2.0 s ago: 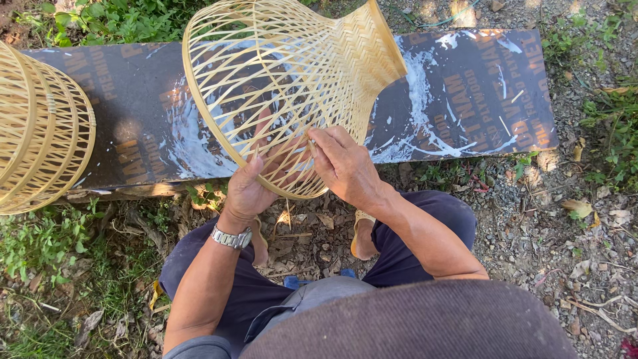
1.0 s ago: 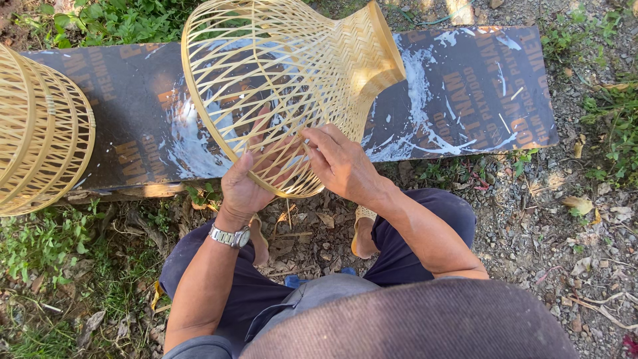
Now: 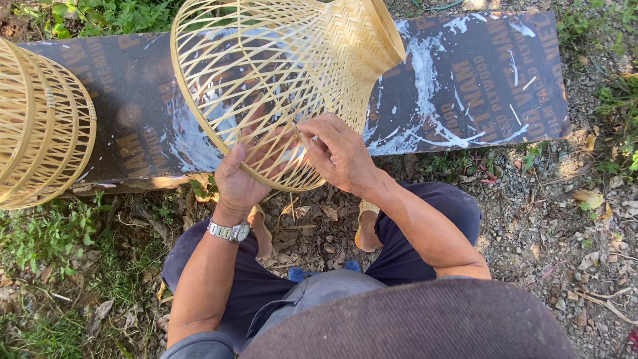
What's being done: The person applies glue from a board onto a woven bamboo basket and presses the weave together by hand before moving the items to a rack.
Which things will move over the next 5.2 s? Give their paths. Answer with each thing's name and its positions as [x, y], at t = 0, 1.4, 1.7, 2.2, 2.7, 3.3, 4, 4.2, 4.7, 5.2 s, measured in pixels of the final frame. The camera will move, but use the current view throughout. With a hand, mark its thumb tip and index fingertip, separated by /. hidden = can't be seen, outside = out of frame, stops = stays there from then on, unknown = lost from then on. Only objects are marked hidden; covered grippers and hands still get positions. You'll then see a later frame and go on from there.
left hand: [237, 144]/[262, 108] [245, 150]/[264, 108] [245, 153]/[265, 111] [250, 153]/[264, 111] [254, 160]/[272, 111] [258, 162]/[274, 109] [260, 164]/[273, 112] [262, 166]/[274, 112] [259, 166]/[274, 109] [266, 169]/[281, 113]
right hand: [307, 141]/[301, 126] [311, 139]/[302, 136] [310, 141]/[302, 139] [310, 142]/[301, 140] [308, 142]/[301, 140] [311, 140]/[301, 140] [308, 147]/[307, 141] [308, 147]/[309, 141] [311, 143]/[309, 141] [314, 136]/[310, 134]

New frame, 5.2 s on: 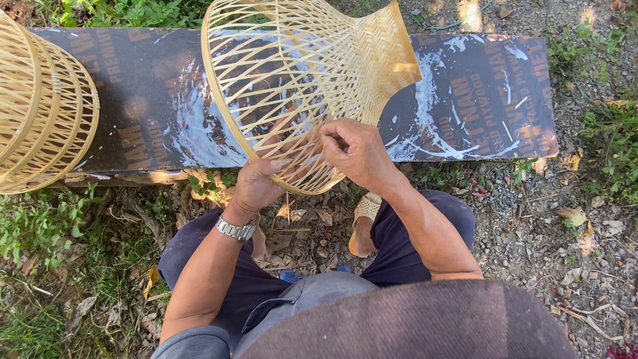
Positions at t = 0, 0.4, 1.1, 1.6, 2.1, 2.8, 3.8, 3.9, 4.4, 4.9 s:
right hand: [326, 138]/[322, 136] [324, 140]/[323, 130] [324, 146]/[321, 132] [326, 144]/[325, 130] [326, 145]/[325, 129] [328, 152]/[313, 137] [327, 155]/[307, 138] [327, 155]/[308, 139] [325, 155]/[308, 140] [327, 153]/[315, 138]

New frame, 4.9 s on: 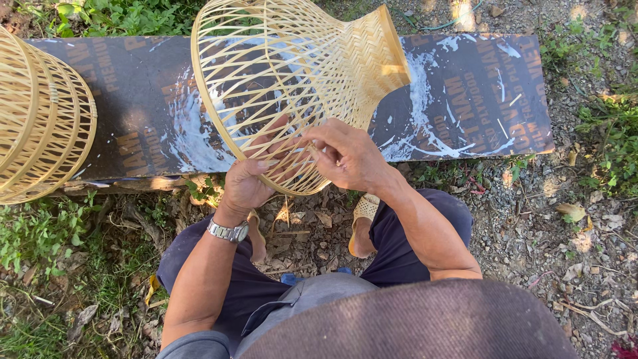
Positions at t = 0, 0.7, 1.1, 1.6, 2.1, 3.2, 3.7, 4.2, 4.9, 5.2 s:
woven bamboo basket with narrow neck: [296, 88] [291, 89] [290, 88] [293, 90] [293, 90] [293, 74] [304, 74] [301, 71] [303, 74] [303, 76]
left hand: [264, 167]/[285, 117] [259, 162]/[280, 113] [261, 161]/[281, 112] [265, 165]/[284, 116] [264, 165]/[283, 114] [256, 138]/[256, 133] [291, 140]/[279, 109] [300, 140]/[296, 125] stops
right hand: [320, 152]/[307, 138] [365, 87]/[386, 63] [316, 148]/[314, 135] [318, 151]/[315, 140] [348, 114]/[354, 85] [354, 47]/[353, 30] [331, 60]/[323, 44] [312, 148]/[312, 127] [307, 142]/[309, 126] [306, 143]/[308, 128]

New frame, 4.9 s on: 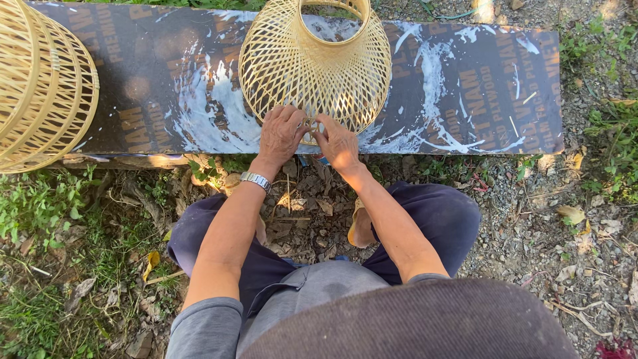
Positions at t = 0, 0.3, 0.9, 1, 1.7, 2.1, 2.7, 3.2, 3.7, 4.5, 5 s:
left hand: [307, 128]/[303, 117] [305, 130]/[302, 119] [305, 130]/[302, 121] [305, 130]/[302, 120] [308, 132]/[308, 121] [308, 131]/[308, 121] [264, 102]/[248, 85] [289, 111]/[254, 85] [290, 114]/[255, 86] stops
right hand: [314, 134]/[318, 118] [313, 134]/[316, 119] [313, 134]/[316, 120] [314, 137]/[316, 121] [319, 135]/[324, 120] [318, 134]/[323, 121] [354, 120]/[359, 111] [331, 137]/[332, 121] [324, 133]/[323, 118] [338, 134]/[341, 128] [352, 128]/[345, 120]

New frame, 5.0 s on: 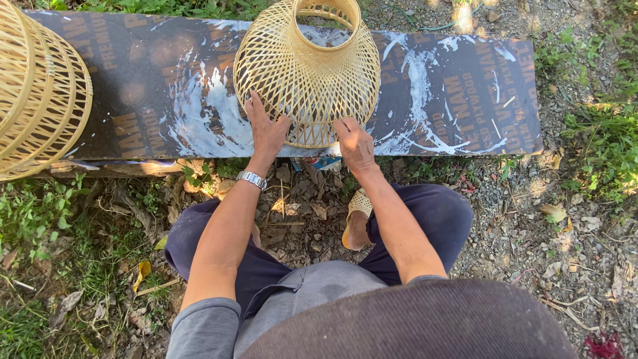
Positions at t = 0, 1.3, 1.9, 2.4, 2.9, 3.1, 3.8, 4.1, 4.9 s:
woven bamboo basket with narrow neck: [308, 69] [307, 70] [307, 70] [308, 71] [324, 67] [329, 69] stops
left hand: [287, 119]/[252, 93] [288, 119]/[252, 94] [286, 119]/[251, 94] [282, 118]/[257, 101] [291, 132]/[281, 121] [297, 121]/[275, 93] [305, 117]/[273, 97] [304, 118]/[274, 97] [295, 113]/[266, 84]
right hand: [344, 130]/[337, 123] [324, 137]/[325, 122] [319, 132]/[321, 125] [325, 72]/[333, 39] [346, 56]/[347, 28] [343, 106]/[344, 92] [321, 138]/[323, 120] [321, 138]/[323, 120] [344, 62]/[346, 53]

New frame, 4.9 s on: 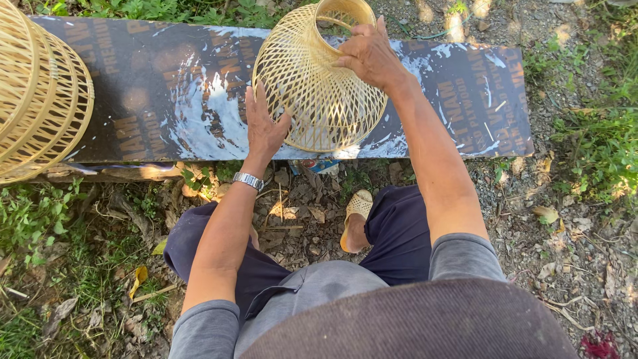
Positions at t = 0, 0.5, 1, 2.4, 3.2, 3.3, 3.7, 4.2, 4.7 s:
left hand: [288, 116]/[258, 86] [301, 124]/[268, 92] [302, 128]/[271, 93] [310, 124]/[298, 104] [308, 122]/[279, 101] [308, 121]/[277, 101] [304, 119]/[273, 98] [281, 107]/[255, 92] [298, 116]/[272, 101]
right hand: [336, 65]/[338, 57] [326, 142]/[327, 126] [329, 117]/[336, 101] [332, 144]/[336, 130] [316, 147]/[320, 125] [316, 147]/[319, 126] [341, 99]/[350, 78] [358, 71]/[355, 59] [329, 149]/[334, 134]

